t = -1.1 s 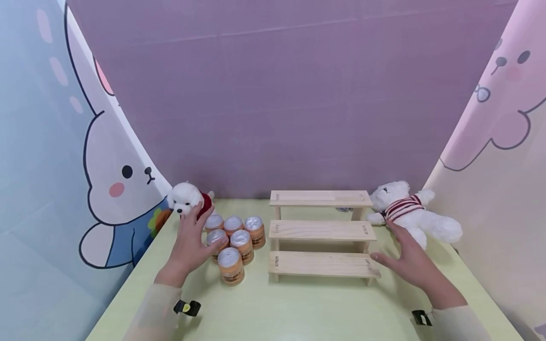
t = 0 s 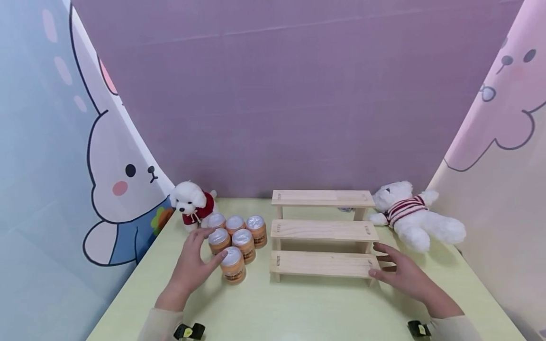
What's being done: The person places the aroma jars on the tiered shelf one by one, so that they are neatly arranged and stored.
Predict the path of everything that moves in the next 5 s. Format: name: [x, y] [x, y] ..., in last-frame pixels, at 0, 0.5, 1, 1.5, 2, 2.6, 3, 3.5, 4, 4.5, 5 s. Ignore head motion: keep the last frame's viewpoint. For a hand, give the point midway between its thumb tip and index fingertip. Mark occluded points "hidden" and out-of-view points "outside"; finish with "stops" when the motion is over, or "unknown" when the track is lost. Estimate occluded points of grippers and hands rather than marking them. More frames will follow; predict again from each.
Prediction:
orange aroma jar with silver top: [233, 264] [233, 264] [233, 263] [233, 264] [232, 263] [230, 262] [229, 257] [231, 244] [240, 225] [254, 206] [274, 197]
left hand: [218, 240] [223, 253] [229, 259] [232, 263] [232, 264] [230, 261] [228, 256] [231, 243] [239, 225] [255, 207] [273, 197]

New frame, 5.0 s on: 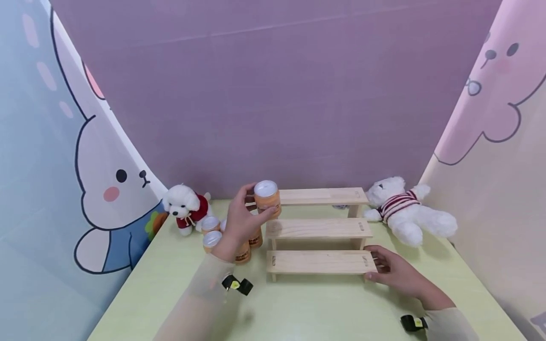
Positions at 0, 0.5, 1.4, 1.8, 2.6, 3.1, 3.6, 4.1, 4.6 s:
orange aroma jar with silver top: [267, 198] [285, 191] [299, 187] [309, 186] [326, 184] stops
left hand: [266, 197] [284, 190] [297, 188] [304, 190] [320, 189] [324, 188] [323, 188] [322, 188] [317, 192]

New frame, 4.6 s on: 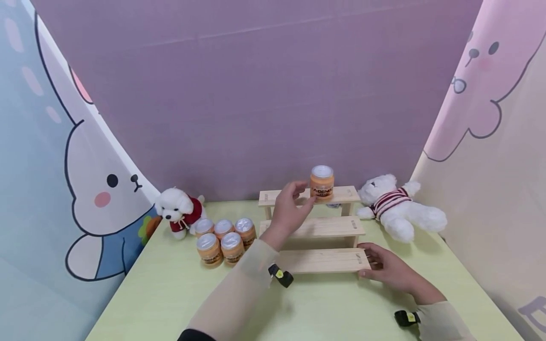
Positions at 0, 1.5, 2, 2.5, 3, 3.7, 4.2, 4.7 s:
left hand: [310, 191] [286, 215] [270, 223] [250, 230] [228, 230] [205, 237] [206, 245] [206, 248]

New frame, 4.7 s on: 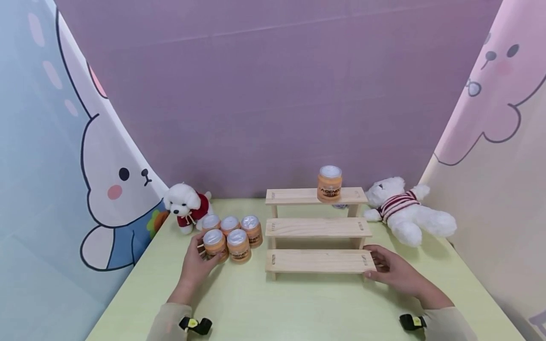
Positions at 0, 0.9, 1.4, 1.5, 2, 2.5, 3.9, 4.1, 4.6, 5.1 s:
orange aroma jar with silver top: [215, 245] [215, 246] [215, 246] [214, 246] [213, 245] [211, 244] [212, 232] [214, 229] [224, 218] [237, 208]
left hand: [212, 244] [213, 244] [212, 245] [212, 244] [210, 243] [209, 241] [212, 229] [213, 226] [222, 216] [234, 207]

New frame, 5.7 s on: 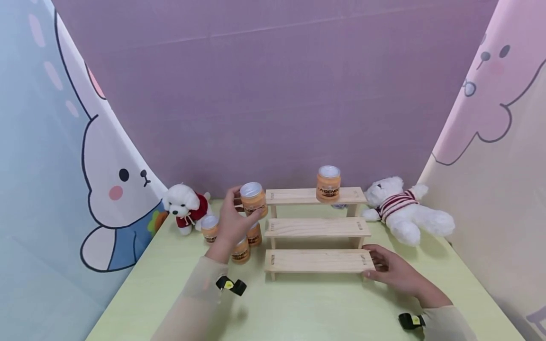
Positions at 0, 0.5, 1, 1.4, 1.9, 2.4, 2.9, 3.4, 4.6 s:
orange aroma jar with silver top: [253, 200] [264, 193] [274, 189] [280, 188] [288, 186] [296, 185] stops
left hand: [253, 198] [263, 193] [273, 188] [279, 187] [286, 186] [292, 188] stops

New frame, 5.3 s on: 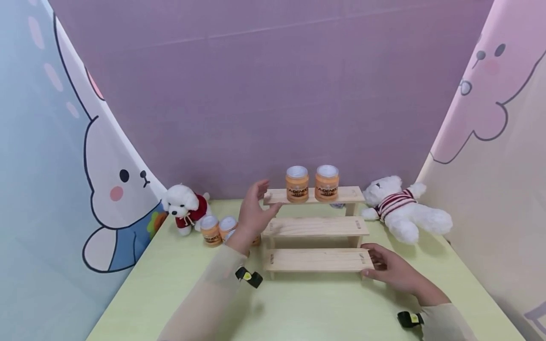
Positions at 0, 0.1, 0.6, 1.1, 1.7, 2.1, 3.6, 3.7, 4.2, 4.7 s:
left hand: [273, 191] [271, 193] [258, 208] [247, 223] [235, 238] [234, 246] stops

